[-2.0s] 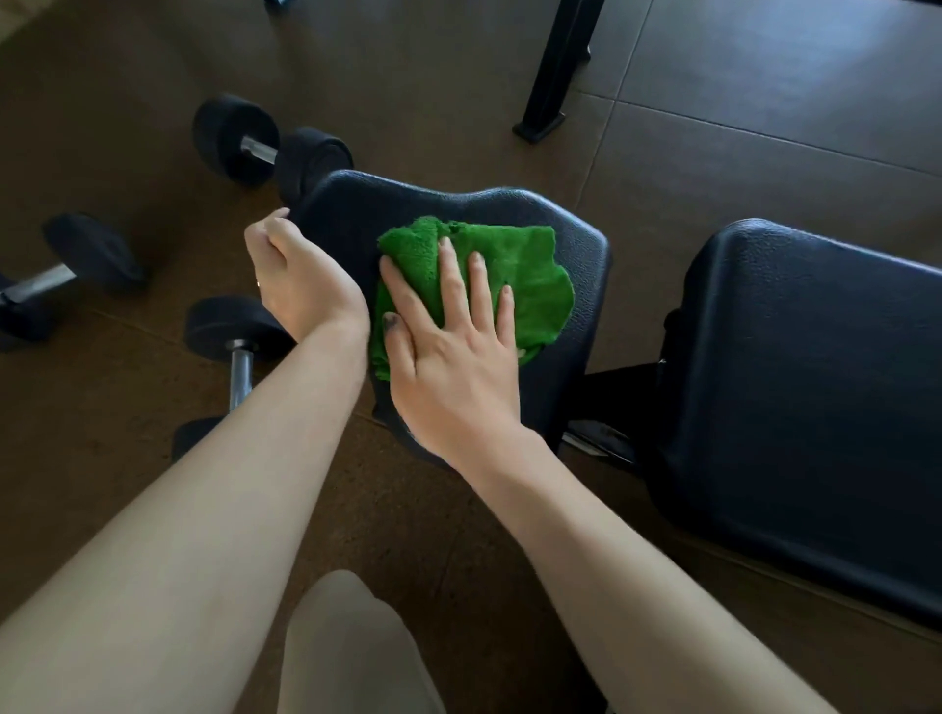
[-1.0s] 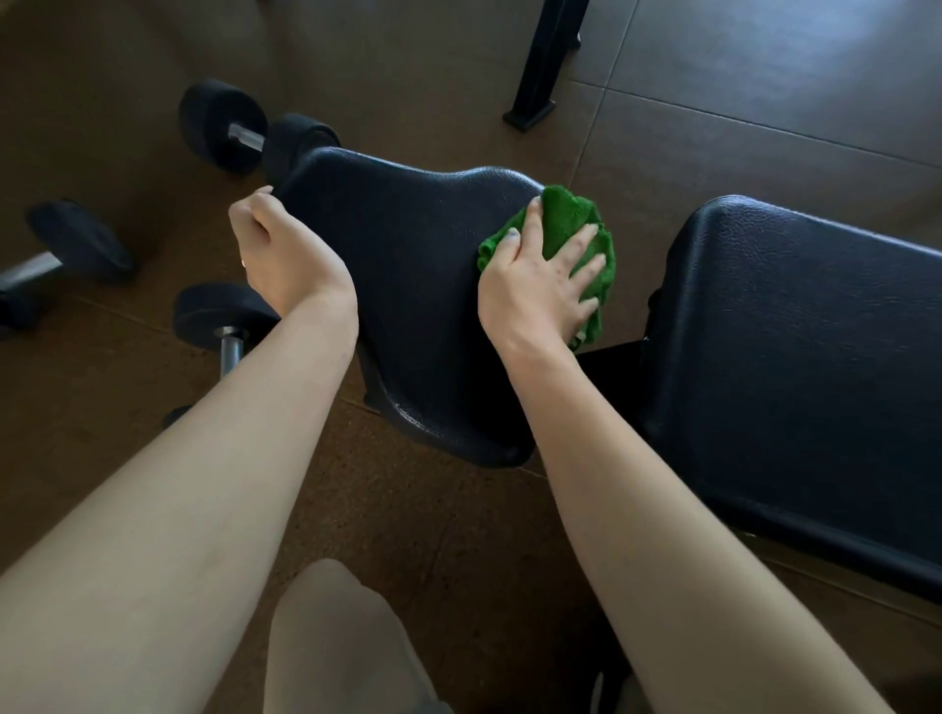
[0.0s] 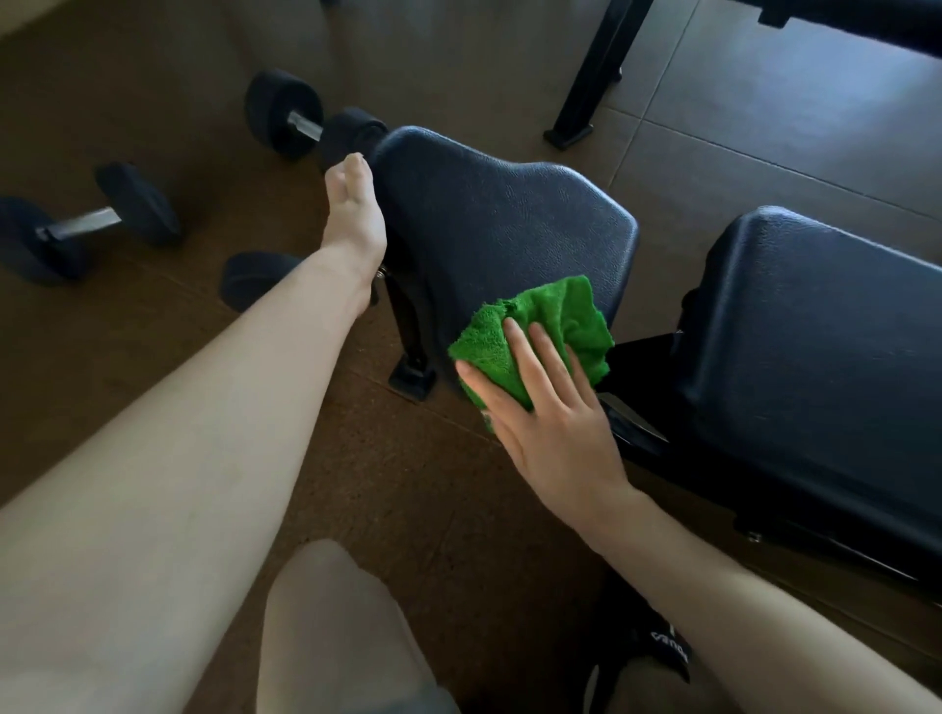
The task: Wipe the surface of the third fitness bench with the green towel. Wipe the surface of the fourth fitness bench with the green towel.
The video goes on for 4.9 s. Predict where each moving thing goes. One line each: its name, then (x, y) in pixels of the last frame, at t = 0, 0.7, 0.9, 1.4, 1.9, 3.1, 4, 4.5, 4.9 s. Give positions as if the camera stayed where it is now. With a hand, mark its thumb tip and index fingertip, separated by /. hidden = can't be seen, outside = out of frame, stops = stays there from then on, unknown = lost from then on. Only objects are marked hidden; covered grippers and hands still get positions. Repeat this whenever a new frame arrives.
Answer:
green towel: (533, 346) (489, 302) (520, 210) (544, 355) (489, 196) hidden hidden hidden hidden
right hand: (501, 405)/(473, 351) (446, 344)/(427, 287) (472, 216)/(465, 170) (493, 358)/(509, 305) (426, 203)/(429, 154) unknown

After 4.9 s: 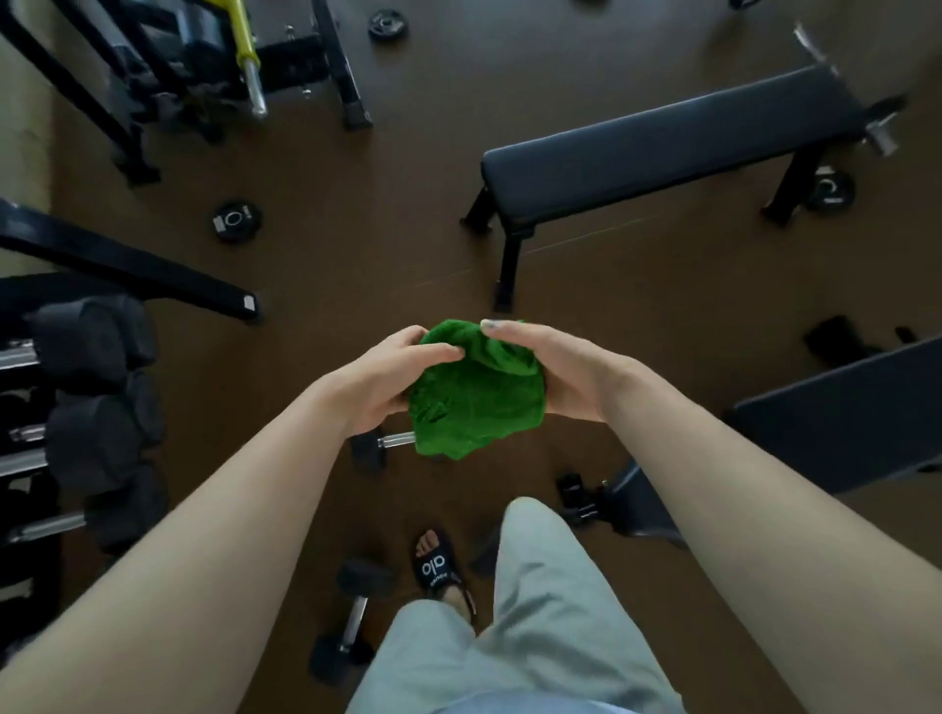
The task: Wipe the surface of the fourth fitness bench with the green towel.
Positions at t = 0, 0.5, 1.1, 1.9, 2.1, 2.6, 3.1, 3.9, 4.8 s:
green towel: (475, 389) (521, 249) (566, 109) (546, 151) (540, 164) (560, 185) (540, 166) (526, 191) (507, 175)
left hand: (463, 351)/(460, 348) (502, 218)/(498, 218) (572, 93)/(564, 93) (565, 167)/(548, 163) (555, 158)/(539, 142) (576, 180)/(557, 165) (552, 157)/(536, 143) (534, 176)/(520, 160) (502, 156)/(486, 150)
right hand: (483, 332)/(462, 350) (533, 233)/(517, 232) (622, 101)/(618, 109) (588, 136)/(585, 132) (569, 142)/(562, 128) (572, 139)/(563, 130) (572, 139)/(564, 129) (554, 155)/(554, 140) (554, 157)/(555, 140)

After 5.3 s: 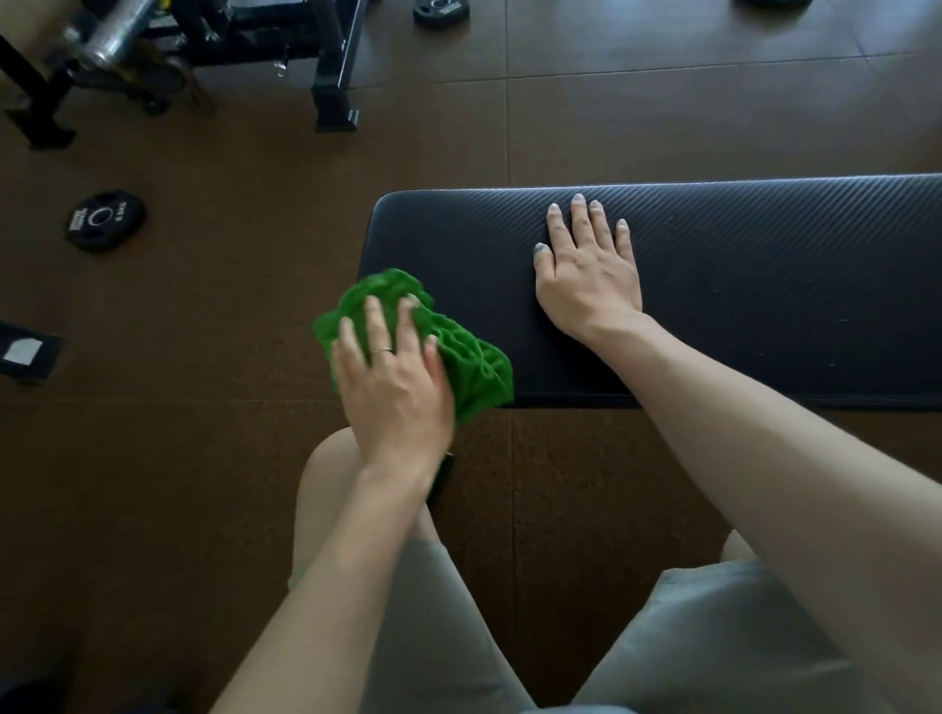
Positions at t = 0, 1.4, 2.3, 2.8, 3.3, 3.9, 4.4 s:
green towel: (412, 347) (626, 330) (671, 342) (718, 263) (763, 298) (796, 347) (819, 347)
left hand: (428, 340)/(400, 306) (664, 305)/(647, 254) (718, 314)/(704, 258) (765, 236)/(758, 191) (816, 267)/(808, 220) (820, 350)/(794, 307) (870, 327)/(823, 283)
right hand: (544, 244)/(559, 205) (698, 255)/(699, 216) (767, 216)/(767, 182) (850, 260)/(863, 229) (890, 229)/(883, 198) (900, 226)/(888, 198) (881, 234)/(880, 199)

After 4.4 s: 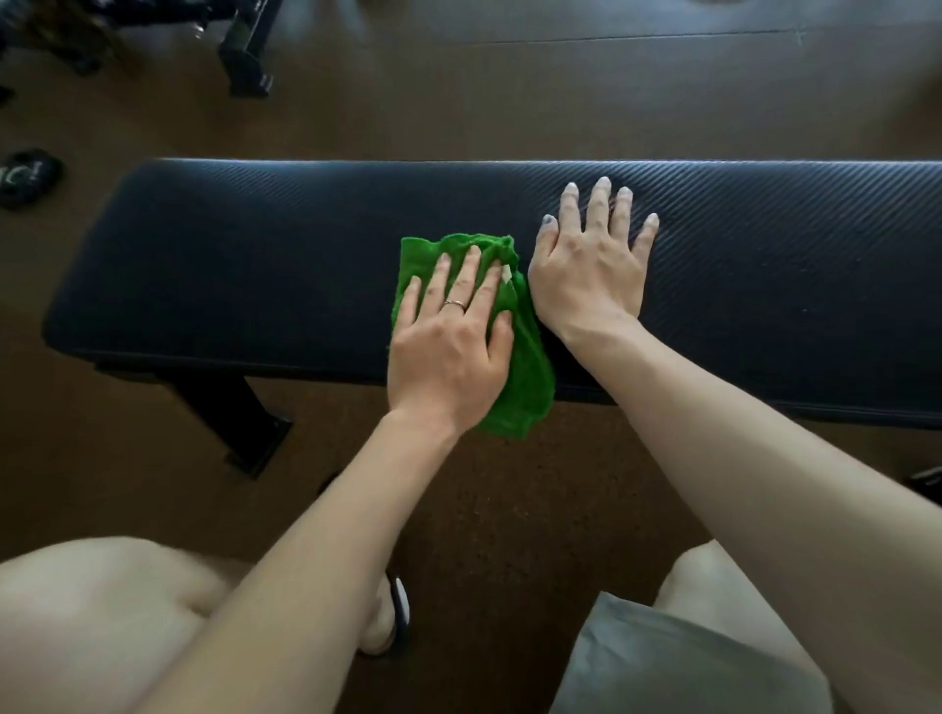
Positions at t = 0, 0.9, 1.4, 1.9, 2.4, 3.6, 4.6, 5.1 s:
green towel: (473, 331) (545, 276) (574, 311) (612, 333) (661, 317) (757, 278) (774, 327) (794, 343)
left hand: (504, 314)/(494, 268) (578, 240)/(577, 186) (617, 271)/(612, 211) (662, 315)/(654, 248) (717, 287)/(713, 225) (826, 247)/(826, 192) (852, 312)/(863, 244) (857, 440)/(866, 301)
right hand: (554, 221)/(581, 186) (670, 229)/(686, 181) (686, 224)/(694, 186) (734, 222)/(743, 182) (773, 229)/(783, 194) (859, 234)/(859, 199) outside outside

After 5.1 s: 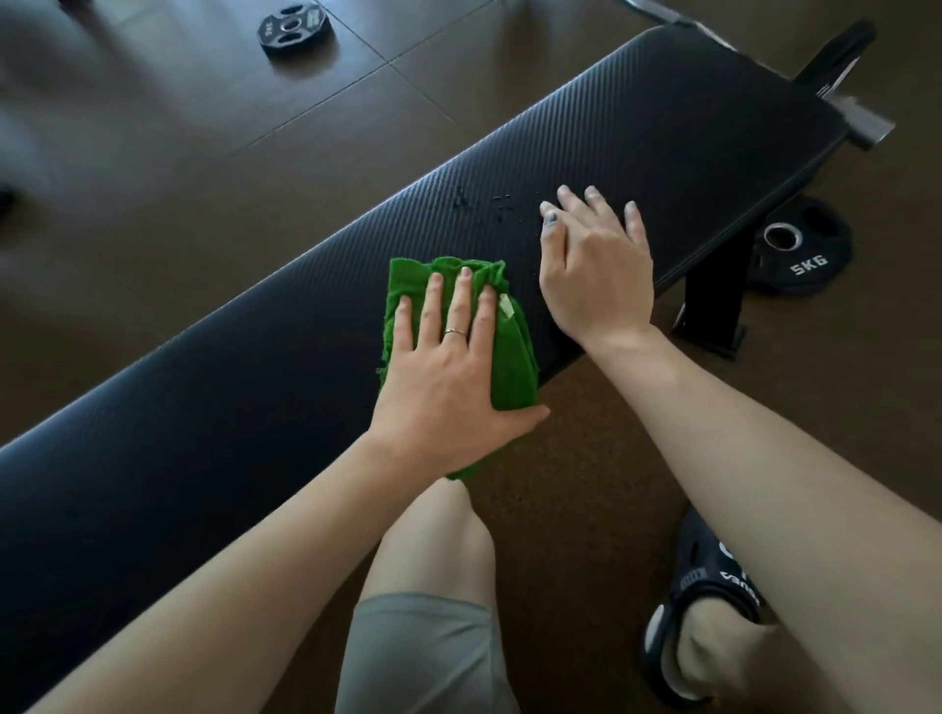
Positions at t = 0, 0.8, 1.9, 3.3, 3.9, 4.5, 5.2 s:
green towel: (458, 358) (473, 355) (509, 323) (497, 222) (538, 185) (607, 152) (601, 130)
left hand: (545, 400)/(481, 289) (551, 379)/(513, 270) (572, 296)/(535, 229) (524, 160)/(460, 147) (566, 129)/(516, 107) (599, 83)/(571, 69) (468, 155)/(454, 179)
right hand: (558, 217)/(552, 202) (555, 214)/(550, 204) (613, 224)/(624, 187) (629, 117)/(613, 101) (636, 127)/(616, 108) (674, 106)/(650, 84) (555, 146)/(538, 108)

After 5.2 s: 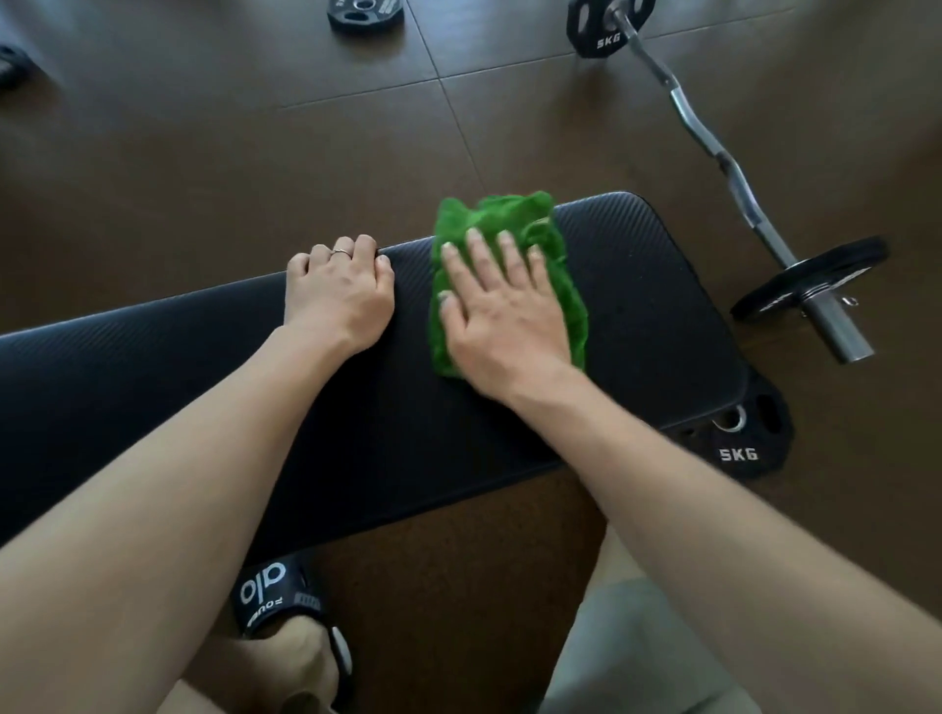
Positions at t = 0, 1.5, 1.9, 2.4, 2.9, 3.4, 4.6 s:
green towel: (508, 287) (591, 255) (534, 294) (674, 361) (648, 364) (606, 342) (469, 285)
left hand: (374, 256)/(364, 267) (375, 254)/(362, 261) (376, 250)/(362, 258) (376, 251)/(361, 259) (374, 253)/(360, 257) (374, 257)/(364, 242) (275, 318)/(260, 282)
right hand: (446, 291)/(456, 238) (541, 257)/(554, 212) (481, 309)/(486, 258) (617, 379)/(660, 340) (612, 372)/(642, 327) (568, 341)/(588, 288) (411, 267)/(421, 222)

